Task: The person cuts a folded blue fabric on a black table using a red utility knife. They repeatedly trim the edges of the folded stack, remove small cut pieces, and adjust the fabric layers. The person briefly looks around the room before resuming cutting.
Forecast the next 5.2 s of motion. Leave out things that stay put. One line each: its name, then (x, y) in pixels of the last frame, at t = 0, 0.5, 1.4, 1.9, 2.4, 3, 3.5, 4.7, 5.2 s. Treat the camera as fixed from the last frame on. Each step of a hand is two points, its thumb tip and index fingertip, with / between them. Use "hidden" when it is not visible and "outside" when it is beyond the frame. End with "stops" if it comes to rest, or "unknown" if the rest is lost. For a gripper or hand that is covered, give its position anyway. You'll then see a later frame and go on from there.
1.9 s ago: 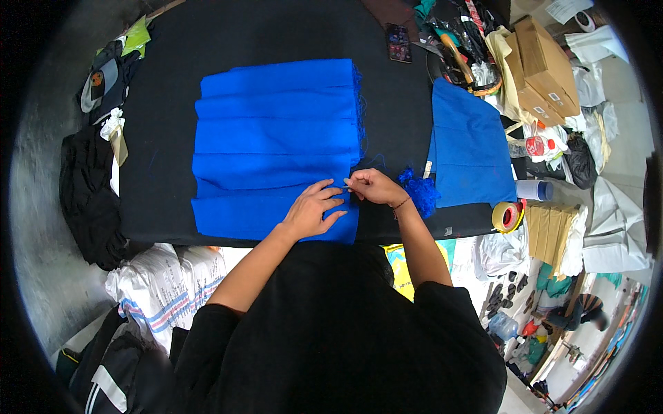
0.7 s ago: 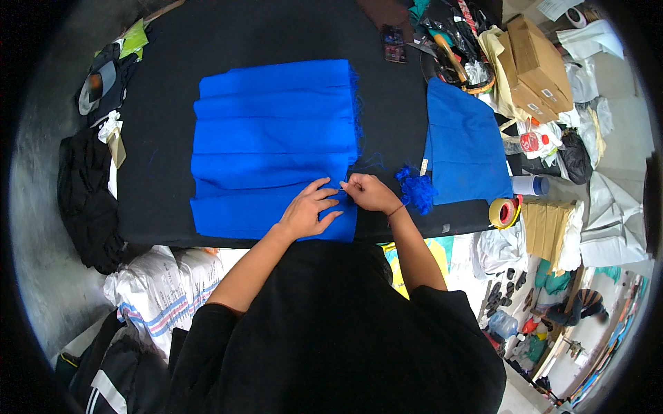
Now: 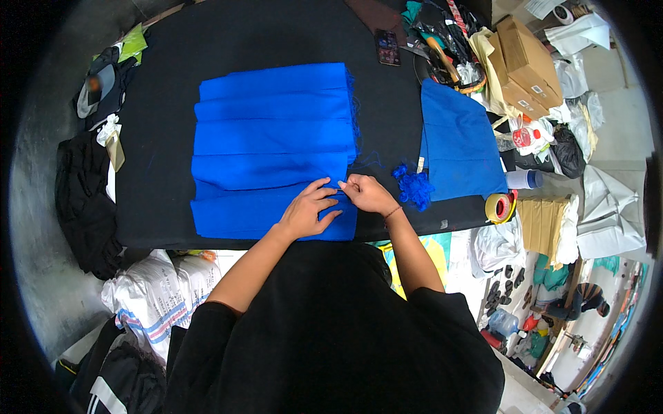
red thread snips: hidden hidden hidden hidden hidden (367, 186) (357, 179) (376, 253) (393, 219)
left hand: (337, 214)/(337, 203) (336, 214)/(336, 202) (335, 219)/(337, 209) (333, 216)/(335, 212) (333, 214)/(334, 213) (267, 219)/(260, 204) (219, 198)/(208, 195) (241, 219)/(243, 207) (209, 236)/(204, 233)
right hand: (341, 184)/(353, 193) (345, 182)/(355, 191) (352, 196)/(361, 208) (350, 198)/(361, 206) (351, 198)/(362, 205) (350, 190)/(361, 193) (343, 180)/(354, 179) (357, 250)/(354, 247) (371, 221)/(375, 220)

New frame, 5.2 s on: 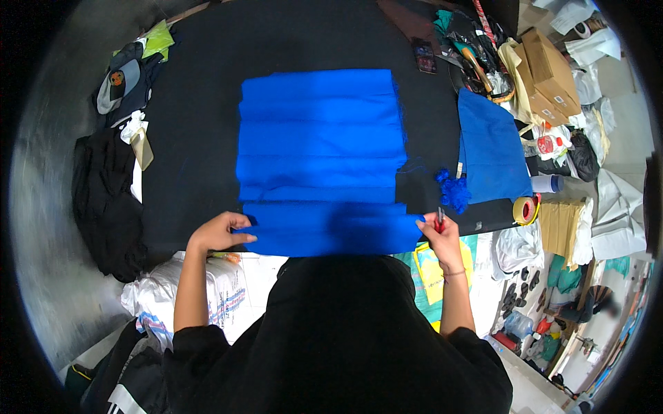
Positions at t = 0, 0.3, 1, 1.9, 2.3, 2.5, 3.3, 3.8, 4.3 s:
folded bright blue fabric: (322, 164) (321, 158) (321, 158) (321, 157) (320, 158) (322, 158) (326, 153) stops
red thread snips: (439, 220) (421, 213) (419, 220) (421, 221) (420, 222) (432, 224) (483, 237) (516, 245) (566, 297)
left hand: (255, 238)/(248, 236) (253, 215)/(242, 223) (250, 217)/(246, 219) (250, 222)/(242, 220) (256, 226)/(252, 219) (296, 239)/(292, 232) (310, 234)/(304, 217) (382, 220)/(389, 196) (418, 250)/(426, 240)
right hand: (419, 223)/(422, 222) (405, 213)/(410, 216) (404, 224)/(410, 226) (402, 226)/(409, 226) (400, 227)/(408, 223) (368, 239)/(371, 230) (438, 209)/(427, 217) (541, 237)/(528, 218) (581, 308)/(578, 284)

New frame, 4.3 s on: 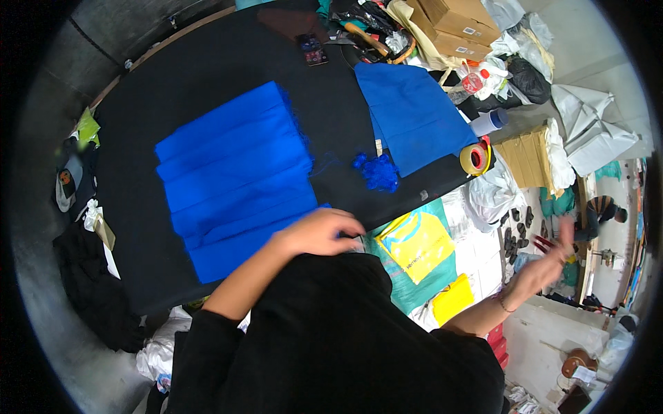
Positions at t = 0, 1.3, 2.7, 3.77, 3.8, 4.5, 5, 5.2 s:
red thread snips: (545, 245) (345, 223) (322, 185) (331, 169) (332, 168) (324, 149) (332, 146) (324, 153)
left hand: (353, 246)/(360, 233) (206, 285)/(199, 273) (341, 235)/(336, 206) (323, 209)/(309, 191) (322, 207)/(307, 189) (322, 186)/(319, 181) stops
right hand: (567, 254)/(556, 225) (328, 234)/(343, 233) (324, 189)/(323, 180) (310, 173)/(314, 175) (311, 172)/(315, 175) (304, 154)/(309, 154) (321, 145)/(325, 143) (323, 156)/(323, 149)

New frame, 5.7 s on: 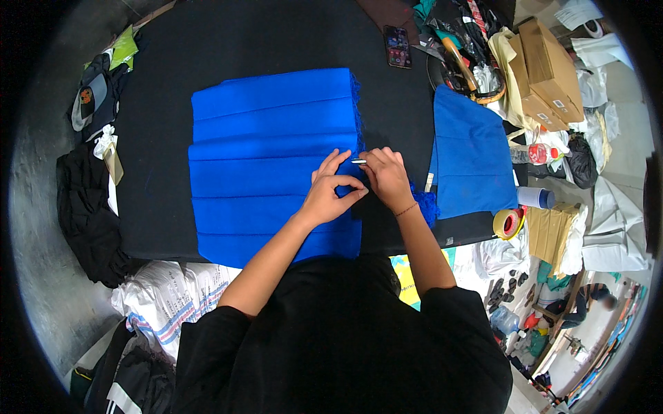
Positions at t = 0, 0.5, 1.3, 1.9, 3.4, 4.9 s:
red thread snips: (362, 161) (356, 160) (374, 180) (375, 183) (375, 180) (377, 195)
left hand: (361, 196)/(361, 188) (360, 197)/(361, 190) (350, 192)/(355, 177) (337, 183)/(341, 162) (252, 179)/(222, 169) (255, 176)/(225, 166)
right hand: (364, 167)/(362, 158) (363, 167)/(360, 157) (373, 179)/(364, 183) (367, 194)/(368, 191) (378, 184)/(383, 179) (384, 209)/(387, 210)

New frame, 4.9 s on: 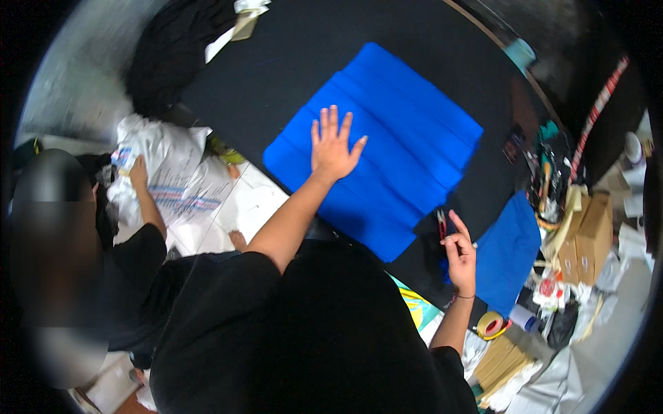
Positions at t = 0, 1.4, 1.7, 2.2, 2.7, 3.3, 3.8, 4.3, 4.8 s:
right hand: (445, 238)/(443, 241) (452, 227)/(448, 233) (459, 256)/(466, 257) (479, 257)/(481, 258) (468, 236)/(464, 241) (442, 221)/(437, 224) (455, 250)/(463, 252) (504, 255)/(501, 257) (451, 215)/(448, 223)

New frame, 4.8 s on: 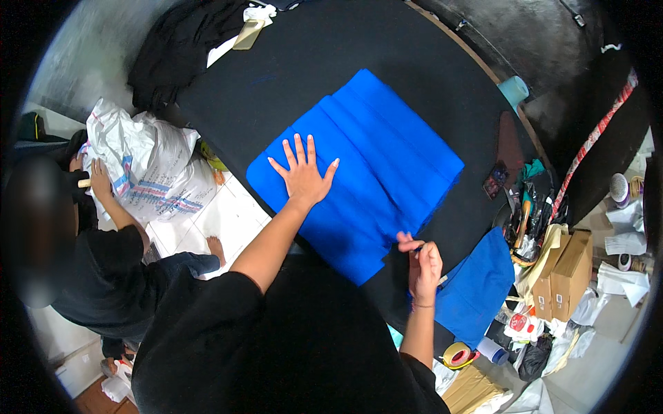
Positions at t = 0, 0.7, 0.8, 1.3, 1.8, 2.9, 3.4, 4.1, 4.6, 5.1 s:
right hand: (421, 248)/(418, 255) (417, 262)/(420, 266) (419, 246)/(416, 252) (431, 279)/(436, 280) (427, 252)/(422, 259) (448, 274)/(443, 275) (402, 276)/(412, 275) (449, 273)/(443, 284) (466, 290)/(458, 299) (411, 273)/(423, 274)

